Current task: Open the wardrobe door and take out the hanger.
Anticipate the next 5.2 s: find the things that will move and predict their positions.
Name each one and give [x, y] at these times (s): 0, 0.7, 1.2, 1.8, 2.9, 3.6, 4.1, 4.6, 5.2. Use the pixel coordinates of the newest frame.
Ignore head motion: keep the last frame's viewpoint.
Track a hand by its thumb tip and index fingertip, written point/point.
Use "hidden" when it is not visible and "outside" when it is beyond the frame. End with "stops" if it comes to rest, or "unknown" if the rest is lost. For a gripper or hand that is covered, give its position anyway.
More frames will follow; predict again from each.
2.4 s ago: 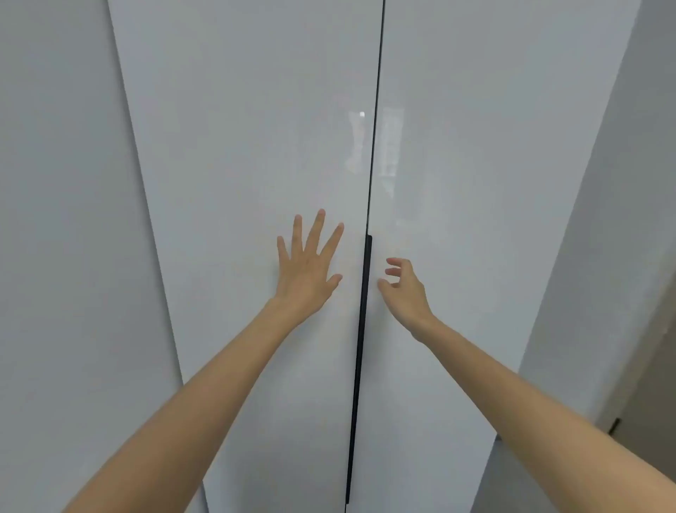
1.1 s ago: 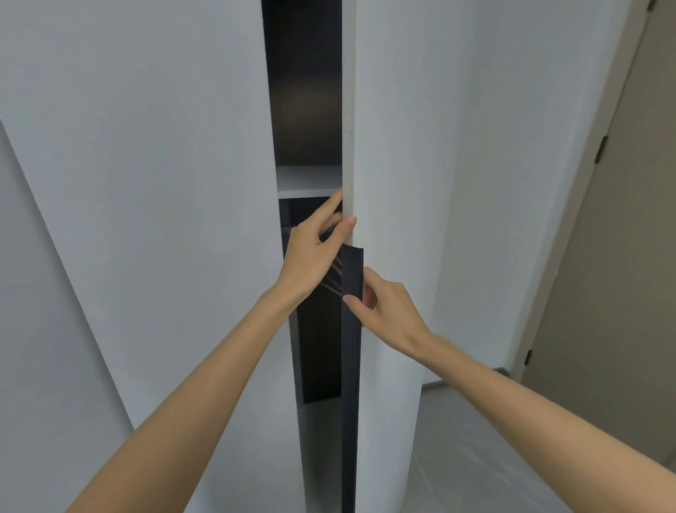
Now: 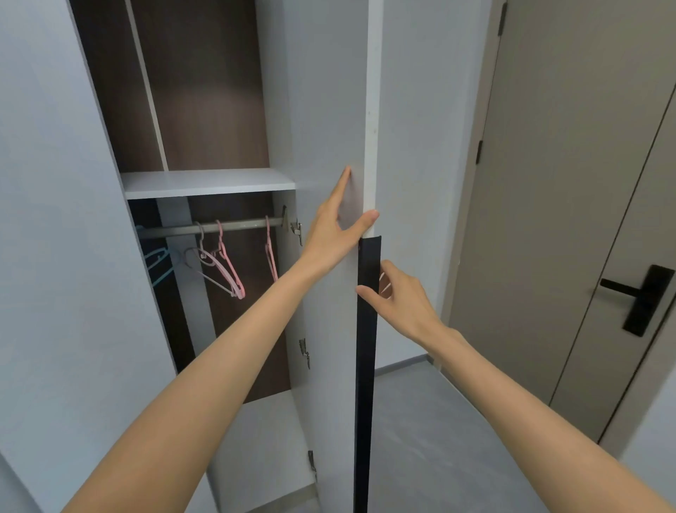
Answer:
white wardrobe door with black handle: [336, 280] [352, 249] stops
plain white wardrobe door: [74, 275] [74, 275] [74, 275] [18, 237] outside outside outside stops
dark blue wire hanger: hidden hidden hidden hidden [37, 292] [37, 292] [37, 292] [37, 292] [41, 274]
left hand: [377, 210]/[345, 167] [182, 228]/[164, 197] [72, 257]/[55, 227] [80, 280]/[58, 240] outside outside outside [8, 322]/outside [23, 297]/[35, 302]
right hand: [358, 285]/[377, 288] [255, 284]/[252, 274] [141, 251]/[141, 238] [121, 246]/[130, 239] outside outside outside [51, 283]/[29, 273] [77, 280]/[86, 283]

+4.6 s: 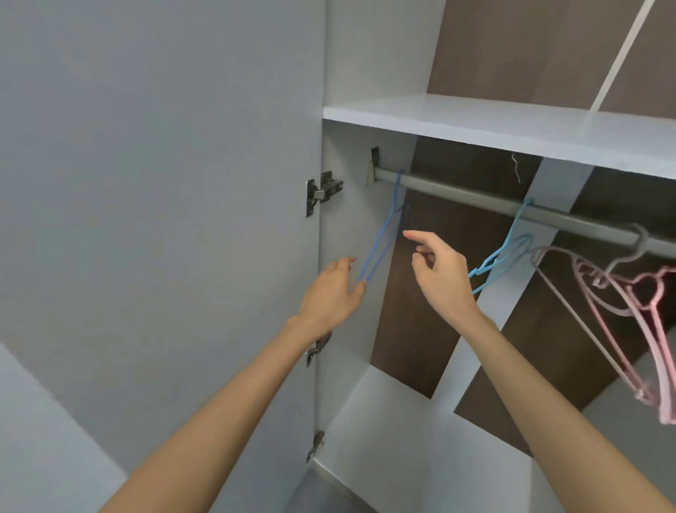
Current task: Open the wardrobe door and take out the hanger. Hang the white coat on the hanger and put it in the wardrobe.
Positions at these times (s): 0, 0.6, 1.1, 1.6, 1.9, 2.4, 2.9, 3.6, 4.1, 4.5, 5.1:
dark blue wire hanger: [383, 235] [396, 219] [397, 224] [376, 288] [327, 383] outside outside outside outside outside outside
left hand: [363, 280]/[352, 256] [376, 240]/[380, 247] [366, 249]/[373, 255] [331, 325]/[338, 336] [268, 455]/[278, 459] outside outside outside outside outside outside
right hand: [419, 255]/[404, 233] [433, 251]/[434, 253] [434, 262]/[436, 262] [380, 276]/[380, 259] [329, 354]/[329, 363] outside outside outside outside outside outside

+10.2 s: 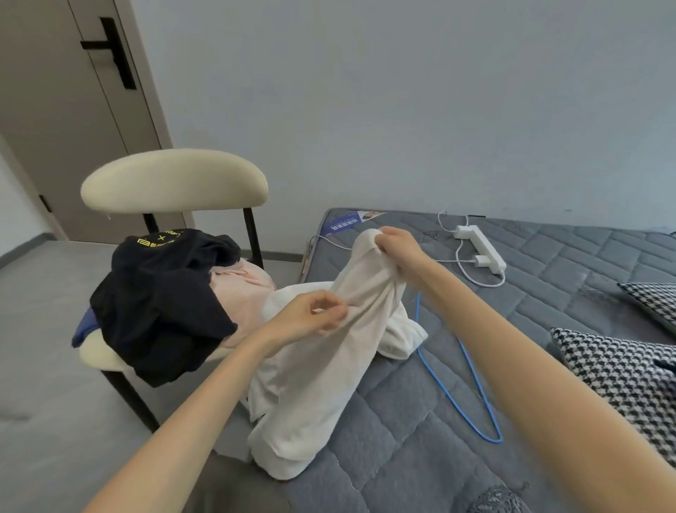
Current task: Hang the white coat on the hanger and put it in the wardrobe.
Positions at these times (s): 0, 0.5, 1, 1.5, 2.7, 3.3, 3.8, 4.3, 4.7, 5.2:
white coat with red stripes: [322, 354] [362, 361] [345, 378] [355, 361] [370, 349] [383, 356] [405, 350] [394, 347] [393, 356] [383, 392]
left hand: [346, 308]/[348, 309] [353, 362]/[351, 324] [332, 341]/[321, 302] [334, 296]/[334, 299] [297, 391]/[319, 359] [346, 410]/[372, 369] [349, 401]/[360, 355] [352, 373]/[360, 322] [339, 381]/[347, 380] [343, 468]/[334, 454]
right hand: [380, 248]/[386, 242] [431, 331]/[445, 333] [346, 340]/[371, 319] [397, 288]/[392, 282] [350, 410]/[341, 384] [436, 408]/[450, 409] [389, 387]/[397, 364] [388, 373]/[396, 374] [397, 411]/[394, 405] [399, 472]/[400, 469]

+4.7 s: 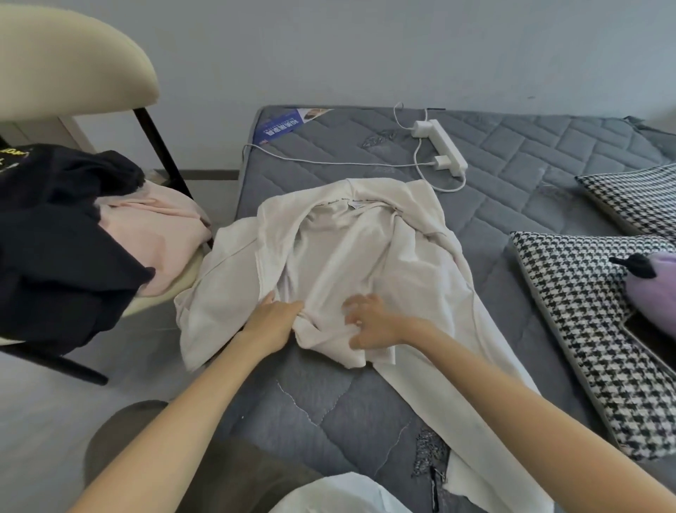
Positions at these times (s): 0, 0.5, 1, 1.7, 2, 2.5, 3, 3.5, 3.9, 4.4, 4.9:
dark blue wire hanger: [409, 210] [409, 210] [409, 210] [409, 210] [409, 210] [512, 229] [634, 74] [367, 259] [331, 337] [307, 313] [368, 258]
white coat with red stripes: [349, 280] [340, 319] [350, 327] [332, 335] [332, 332] [338, 330] [361, 329] [347, 327] [347, 327] [347, 327] [341, 329]
left hand: [288, 319]/[297, 316] [298, 412]/[287, 398] [337, 331]/[333, 315] [334, 261]/[336, 268] [384, 270]/[361, 270] [402, 275]/[382, 268] [406, 265]/[410, 247] [312, 219]/[317, 231] [287, 292]/[296, 304] [279, 310]/[284, 316] [295, 286]/[297, 290]
right hand: [353, 344]/[350, 336] [358, 402]/[359, 397] [405, 277]/[410, 258] [382, 300]/[368, 293] [412, 291]/[443, 276] [445, 273]/[439, 281] [520, 190]/[512, 198] [378, 255]/[370, 264] [364, 300]/[354, 292] [326, 284]/[329, 292] [366, 212]/[368, 229]

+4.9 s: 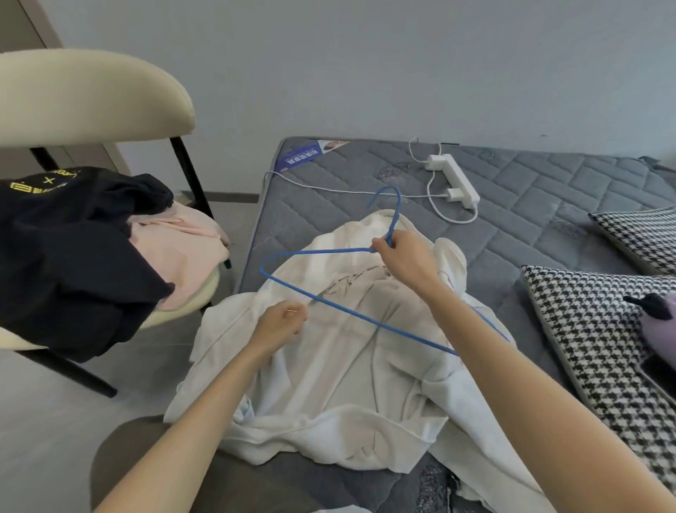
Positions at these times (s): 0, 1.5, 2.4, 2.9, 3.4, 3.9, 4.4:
dark blue wire hanger: [375, 286] [347, 301] [335, 322] [334, 282] [353, 288] [359, 277] [333, 249]
white coat with red stripes: [349, 354] [338, 349] [357, 345] [347, 346] [344, 351] [354, 344] [349, 339]
left hand: [306, 308]/[307, 312] [307, 327]/[297, 301] [268, 289]/[272, 280] [306, 318]/[303, 313] [354, 315]/[364, 294] [365, 296]/[385, 286] [362, 295]/[361, 285]
right hand: [377, 240]/[379, 257] [348, 262]/[343, 257] [356, 301]/[354, 296] [352, 255]/[337, 251] [431, 270]/[457, 238] [497, 240]/[492, 234] [387, 295]/[391, 282]

